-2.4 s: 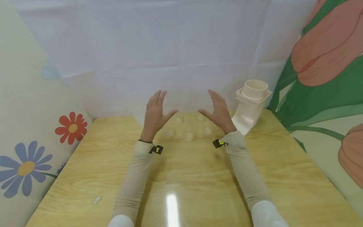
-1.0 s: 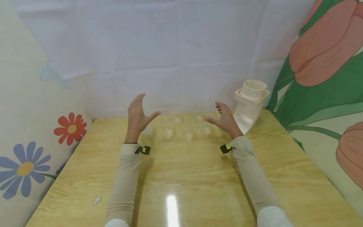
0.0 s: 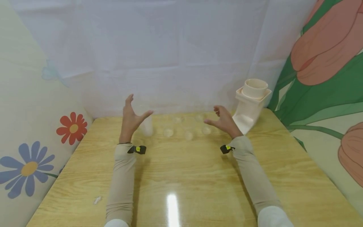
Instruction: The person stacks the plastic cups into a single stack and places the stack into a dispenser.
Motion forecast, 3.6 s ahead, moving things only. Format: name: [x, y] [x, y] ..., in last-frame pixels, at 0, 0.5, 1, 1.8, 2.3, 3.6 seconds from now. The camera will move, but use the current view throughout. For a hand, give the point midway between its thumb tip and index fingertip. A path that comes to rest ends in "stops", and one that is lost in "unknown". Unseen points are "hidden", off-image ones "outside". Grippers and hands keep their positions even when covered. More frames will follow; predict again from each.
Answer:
left hand: [142, 102] [137, 106] [140, 109] [145, 110] [149, 111] [150, 110]

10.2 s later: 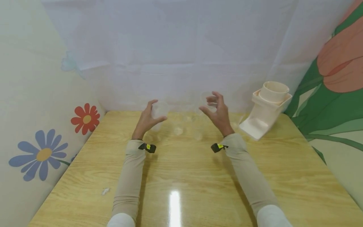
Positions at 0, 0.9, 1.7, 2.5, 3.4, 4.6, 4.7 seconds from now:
clear plastic cup: [206, 104] [202, 103] [196, 101] [189, 100] [183, 99] [175, 97] [175, 97]
right hand: [209, 100] [205, 98] [199, 97] [191, 96] [186, 95] [177, 94] [177, 94]

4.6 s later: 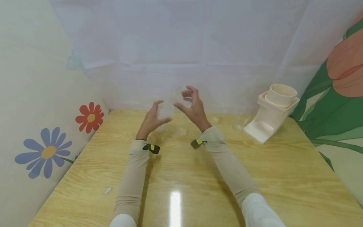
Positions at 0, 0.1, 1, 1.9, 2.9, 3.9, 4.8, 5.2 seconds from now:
clear plastic cup: [180, 98] [179, 98] [175, 99] [171, 102] [168, 104] [166, 107] stops
right hand: [182, 95] [182, 95] [177, 96] [173, 98] [170, 101] [168, 103] [167, 105] [167, 107]

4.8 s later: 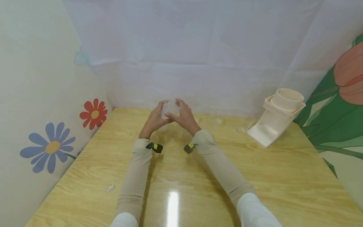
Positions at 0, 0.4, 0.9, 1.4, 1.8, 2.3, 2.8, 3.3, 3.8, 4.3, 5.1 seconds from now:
right hand: [172, 105] [172, 107] [172, 108] [173, 105] [175, 103] [177, 101] [182, 100] [183, 100] [187, 98] [192, 97] [200, 97]

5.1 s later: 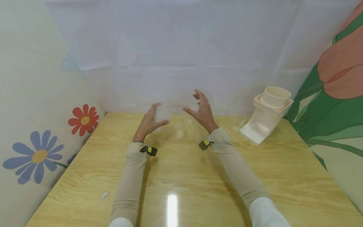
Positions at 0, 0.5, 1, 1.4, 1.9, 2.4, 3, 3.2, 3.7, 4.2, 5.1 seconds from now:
right hand: [191, 98] [196, 99] [199, 100] [203, 100] [205, 100] [209, 102] [214, 103] [214, 104] [216, 103] [219, 103] [224, 102]

